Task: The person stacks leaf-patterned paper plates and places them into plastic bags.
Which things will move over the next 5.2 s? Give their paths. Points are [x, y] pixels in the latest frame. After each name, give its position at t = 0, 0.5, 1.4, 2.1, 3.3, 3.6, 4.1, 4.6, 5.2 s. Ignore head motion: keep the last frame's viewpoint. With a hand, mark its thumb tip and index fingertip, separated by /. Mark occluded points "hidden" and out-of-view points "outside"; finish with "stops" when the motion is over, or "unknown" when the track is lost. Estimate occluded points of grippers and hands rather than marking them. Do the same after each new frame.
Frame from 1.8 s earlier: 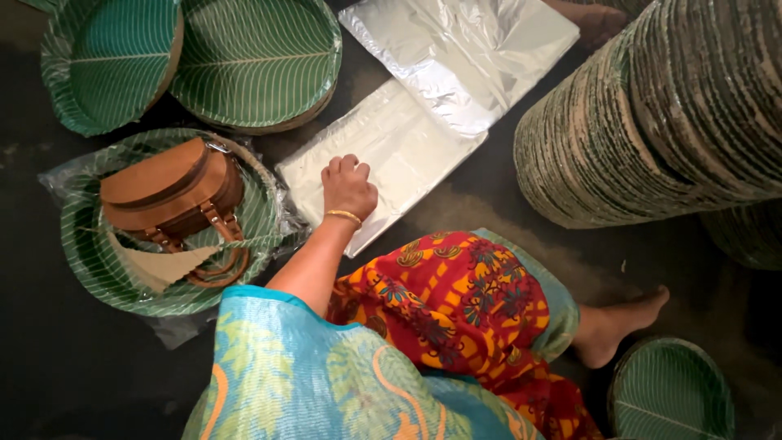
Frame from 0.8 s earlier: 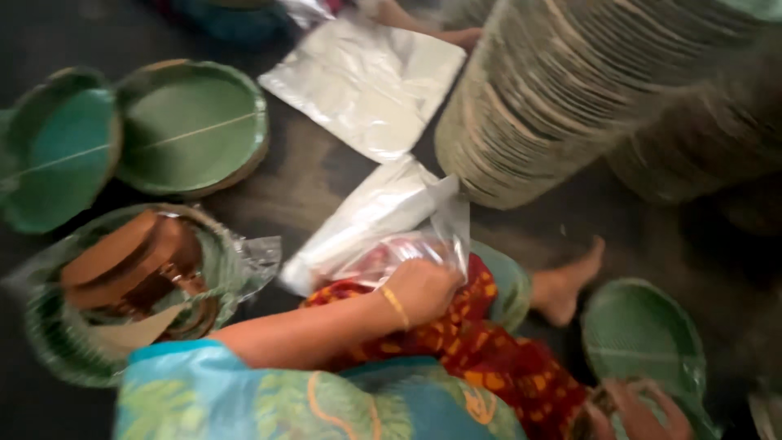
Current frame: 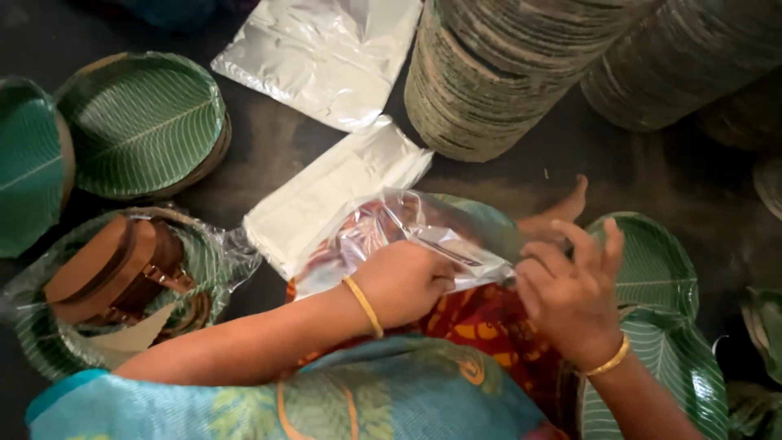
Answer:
clear plastic bag: [409, 242] [407, 246] [428, 327] [458, 360] [560, 265] [668, 235] [680, 362] outside outside
stack of green leaf-patterned plates: [654, 385] [654, 385] [654, 385] [654, 385] [654, 385] [654, 385] [634, 435] [669, 386] outside
left hand: [447, 286]/[450, 278] [436, 181]/[435, 180] [497, 246]/[478, 242] [488, 257]/[466, 241] [438, 155]/[450, 156] [498, 188]/[519, 162] [500, 355]/[534, 359] [431, 274]/[449, 244] [571, 221]/[584, 229]
right hand: [516, 272]/[524, 271] [471, 291]/[469, 282] [529, 249]/[526, 235] [528, 260]/[531, 252] [634, 213]/[637, 220] [662, 273]/[692, 259] [697, 412]/[698, 408] outside outside

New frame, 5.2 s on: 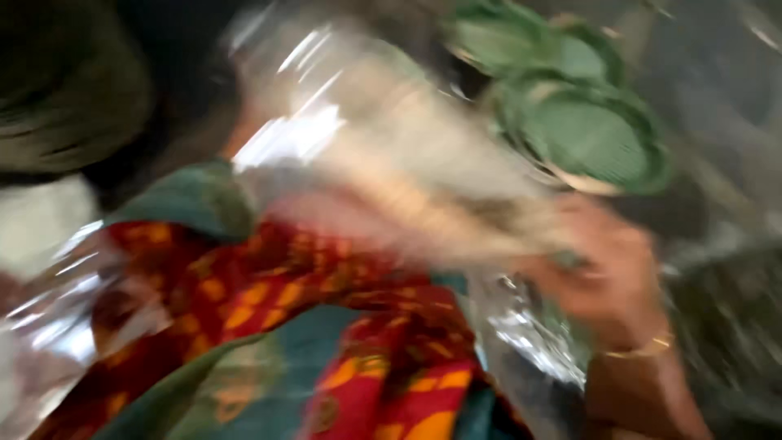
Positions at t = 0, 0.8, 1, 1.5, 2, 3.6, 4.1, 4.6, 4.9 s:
clear plastic bag: [385, 159] [633, 284] [608, 289] [556, 252] stops
stack of green leaf-patterned plates: [415, 165] [635, 287] [609, 291] [560, 255] stops
stack of green leaf-patterned plates: [361, 93] [361, 93] [361, 93] [361, 93] [338, 79] hidden [307, 173] [375, 202] [411, 201]
crumpled green leaf-patterned plate: [589, 137] [589, 137] [589, 137] [589, 137] [589, 137] [589, 137] [564, 94] [376, 193] [415, 197]
left hand: [107, 131]/[157, 120] [252, 188]/[267, 186] [274, 220]/[286, 214] [226, 255]/[235, 244] [219, 223]/[219, 198] unknown
right hand: [523, 256]/[542, 229] [587, 293]/[621, 277] [564, 317]/[594, 279] [370, 161]/[374, 161] [336, 125]/[336, 114] [475, 167]/[473, 160] [536, 143]/[535, 148] [366, 268]/[355, 236] [374, 266]/[365, 219]

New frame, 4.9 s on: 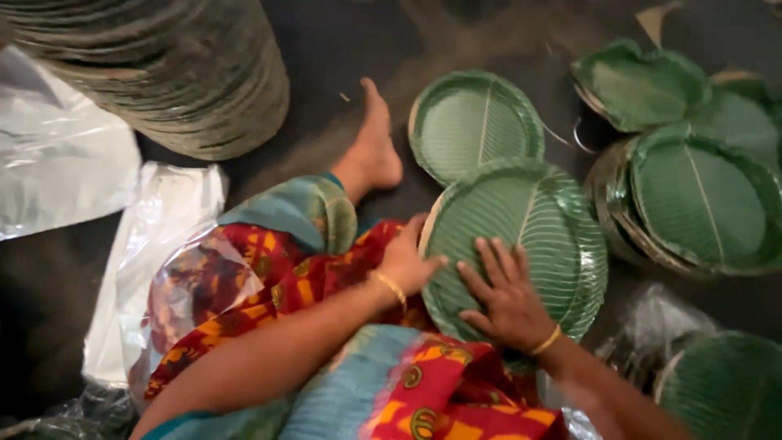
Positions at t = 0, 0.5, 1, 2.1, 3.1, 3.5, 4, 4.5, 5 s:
stack of green leaf-patterned plates: [513, 254] [548, 276] [533, 282] [288, 210] [316, 211] [301, 218] [297, 240] [296, 231] [459, 254]
crumpled green leaf-patterned plate: [519, 251] [558, 274] [536, 283] [291, 211] hidden hidden hidden hidden hidden
few green leaf-patterned plates: [477, 126] [477, 126] [477, 126] [485, 127] [263, 220] [243, 230] [224, 261] hidden hidden
green leaf-patterned plate: hidden hidden hidden hidden hidden outside outside [299, 228] [454, 257]
left hand: [447, 259]/[428, 214] [492, 283]/[469, 239] [455, 273]/[445, 245] [239, 270]/[199, 216] [292, 251]/[248, 208] [289, 265]/[256, 218] [287, 275]/[252, 228] [281, 249]/[251, 218] [392, 229]/[370, 173]
right hand: [460, 311]/[460, 262] [495, 242]/[509, 216] [475, 273]/[492, 234] [463, 187]/[467, 183] [364, 273]/[353, 263] outside outside [309, 295]/[309, 279] [410, 318]/[391, 265]

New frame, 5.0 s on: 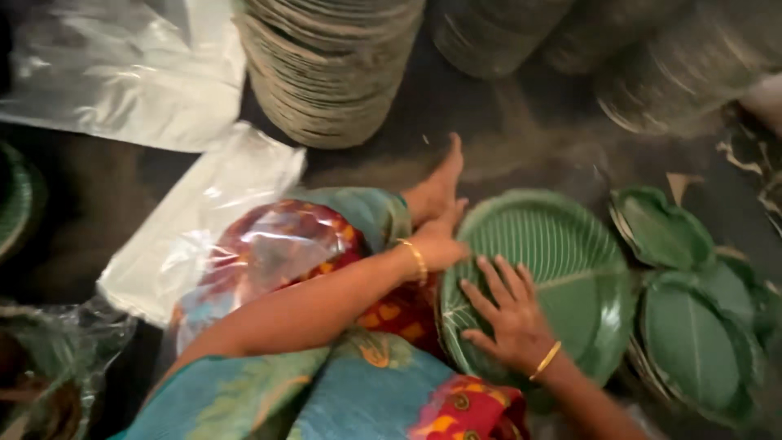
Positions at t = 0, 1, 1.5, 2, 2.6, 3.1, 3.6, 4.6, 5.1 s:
clear plastic bag: [250, 257] [250, 257] [250, 257] [290, 232] [310, 248] [316, 243] [356, 241] [419, 179] [511, 244]
stack of green leaf-patterned plates: [538, 291] [564, 333] [534, 310] [542, 292] [559, 328] [559, 328] [559, 328] [559, 328] [546, 360]
green leaf-patterned plate: [540, 291] [567, 334] [535, 309] [543, 291] [563, 327] [563, 327] [563, 327] [563, 327] [547, 360]
left hand: [465, 250]/[461, 196] [496, 319]/[484, 296] [377, 247]/[369, 214] [392, 248]/[389, 238] [383, 307]/[385, 293] [378, 276]/[376, 271] [383, 252]/[382, 248] [321, 169]/[343, 138] [463, 311]/[496, 309]
right hand: [464, 329]/[466, 279] [515, 309]/[530, 282] [465, 344]/[480, 307] [481, 340]/[489, 305] [434, 289]/[433, 280] [414, 268]/[411, 257] [405, 257]/[413, 222] [521, 182]/[531, 179] [588, 260]/[586, 254]

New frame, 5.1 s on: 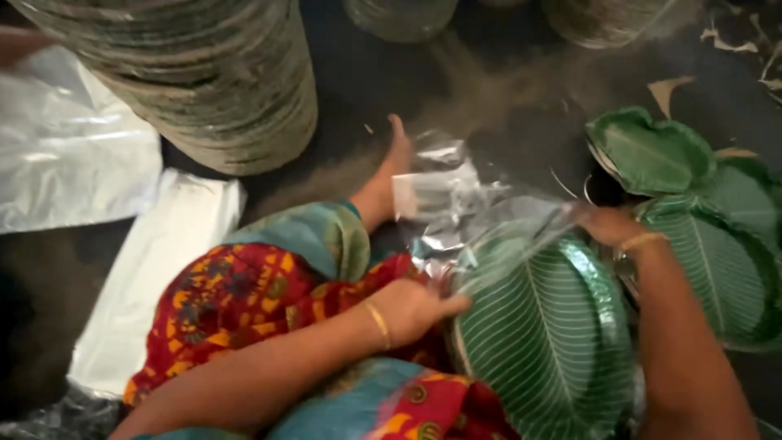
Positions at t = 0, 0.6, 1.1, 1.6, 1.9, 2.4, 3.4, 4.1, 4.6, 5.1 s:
clear plastic bag: [483, 220] [396, 306] [357, 366] outside outside outside stops
stack of green leaf-patterned plates: [544, 330] [396, 285] [364, 367] outside outside outside stops
green leaf-patterned plate: [544, 330] [395, 283] [621, 400] outside outside outside hidden hidden hidden hidden
small bunch of green leaf-patterned plates: hidden hidden hidden hidden hidden hidden outside outside [308, 59] [342, 232]
left hand: [435, 309]/[467, 298] [225, 338]/[227, 318] [215, 380]/[241, 343] [402, 168]/[405, 187] [406, 262]/[414, 258] [417, 293]/[423, 286] [225, 140]/[227, 130] outside [338, 200]/[321, 150] [350, 276]/[326, 195]
right hand: [568, 213]/[567, 207] [570, 412]/[558, 384] [449, 398]/[461, 333] outside outside outside/[728, 437] [483, 249]/[489, 240] unknown

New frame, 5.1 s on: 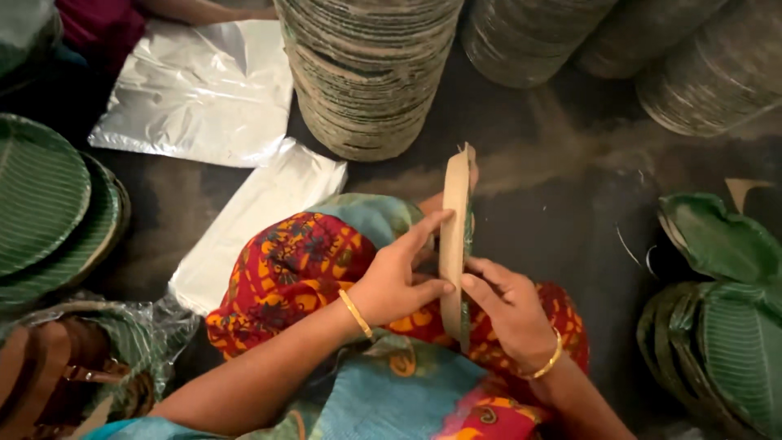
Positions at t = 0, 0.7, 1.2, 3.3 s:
small bunch of green leaf-patterned plates: [457, 248] [460, 237] [373, 254] [479, 267]
bent green leaf-patterned plate: [748, 354] [748, 354] [748, 354] [483, 263]
left hand: [447, 289]/[446, 212] [380, 232]/[378, 190] [278, 261]/[262, 219] [413, 267]/[410, 240]
right hand: [467, 280]/[453, 266] [505, 279]/[503, 269] [455, 326]/[443, 313] unknown

